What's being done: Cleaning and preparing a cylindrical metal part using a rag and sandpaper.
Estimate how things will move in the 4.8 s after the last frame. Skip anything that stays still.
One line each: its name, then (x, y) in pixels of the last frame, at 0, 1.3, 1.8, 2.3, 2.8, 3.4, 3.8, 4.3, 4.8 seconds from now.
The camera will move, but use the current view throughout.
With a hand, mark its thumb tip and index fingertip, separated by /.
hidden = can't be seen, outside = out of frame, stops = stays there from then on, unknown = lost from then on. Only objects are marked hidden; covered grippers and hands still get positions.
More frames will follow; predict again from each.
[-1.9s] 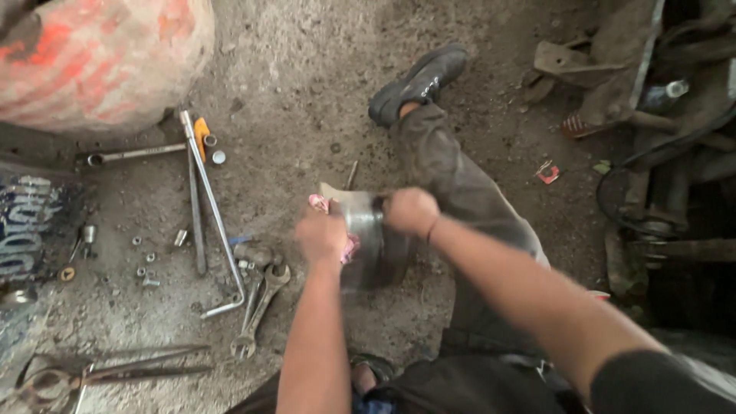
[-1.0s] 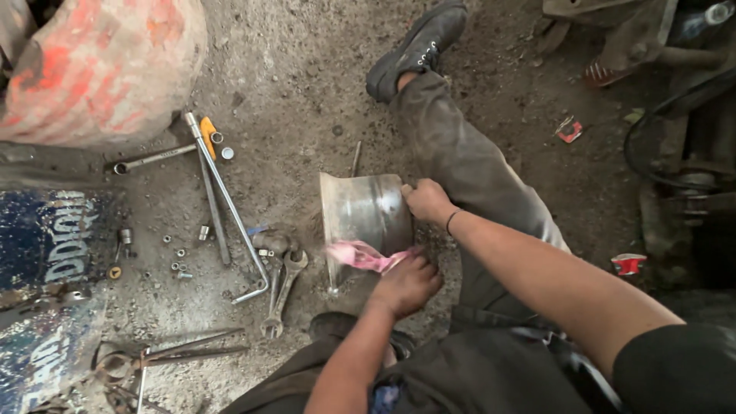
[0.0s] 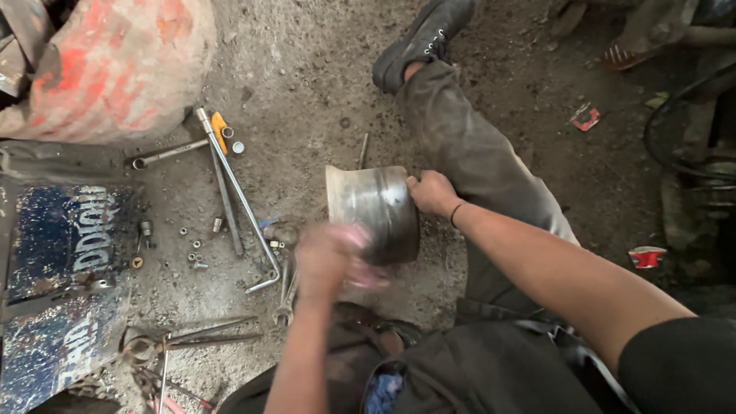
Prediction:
pink rag: (360, 255) (333, 230) (334, 230) (332, 235) (328, 237) hidden hidden hidden hidden
piece of sandpaper: hidden (362, 206) (361, 199) (351, 187) (350, 199) hidden hidden hidden (360, 197)
left hand: (350, 244)/(344, 235) (364, 237)/(343, 225) (366, 237)/(335, 222) (353, 231)/(336, 224) (331, 225)/(334, 232) (334, 229)/(336, 229) (346, 233)/(334, 229) (341, 234)/(330, 225) (335, 227)/(336, 232)
right hand: (409, 178)/(421, 184) (365, 229)/(350, 205) (358, 220)/(352, 201) (342, 196)/(347, 179) (343, 237)/(342, 202) (326, 226)/(336, 180) (326, 243)/(338, 190) (334, 223)/(345, 177) (368, 258)/(349, 199)

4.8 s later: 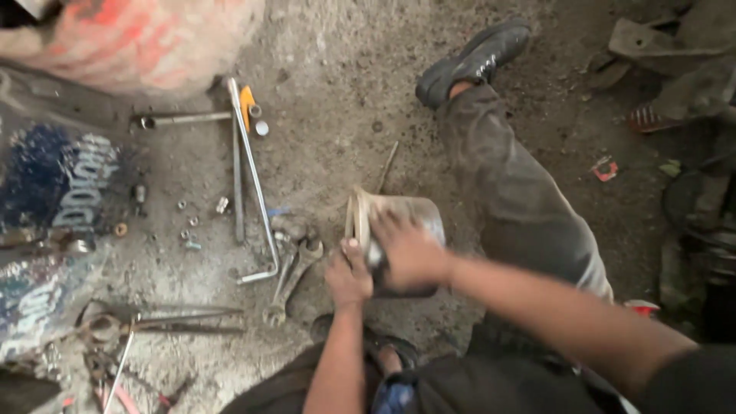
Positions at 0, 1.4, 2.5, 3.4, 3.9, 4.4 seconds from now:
piece of sandpaper: (389, 216) hidden (433, 212) (435, 215) (437, 224) (442, 234)
right hand: (388, 279)/(376, 216) (408, 249)/(380, 203) (431, 257)/(414, 205) (436, 263)/(416, 209) (438, 266)/(417, 219) (443, 274)/(424, 230)

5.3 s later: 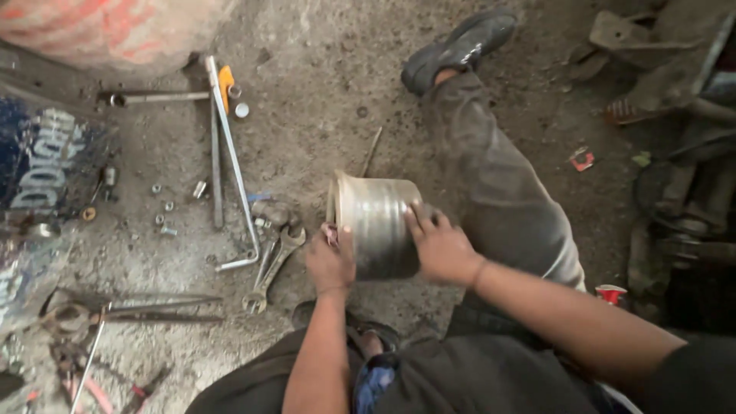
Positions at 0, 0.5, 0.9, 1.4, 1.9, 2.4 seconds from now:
pink rag: (330, 235) (328, 236) (328, 238) (348, 220) (392, 236) (291, 269)
piece of sandpaper: (427, 213) (416, 204) (419, 193) (418, 173) (418, 177) (414, 182)
left hand: (348, 229)/(336, 231) (346, 230)/(332, 232) (349, 230)/(332, 231) (412, 209)/(393, 183) (440, 279)/(446, 271) (337, 216)/(309, 219)
right hand: (428, 261)/(410, 209) (423, 248)/(406, 194) (417, 209)/(405, 186) (430, 175)/(432, 171) (427, 177)/(431, 170) (424, 184)/(418, 183)

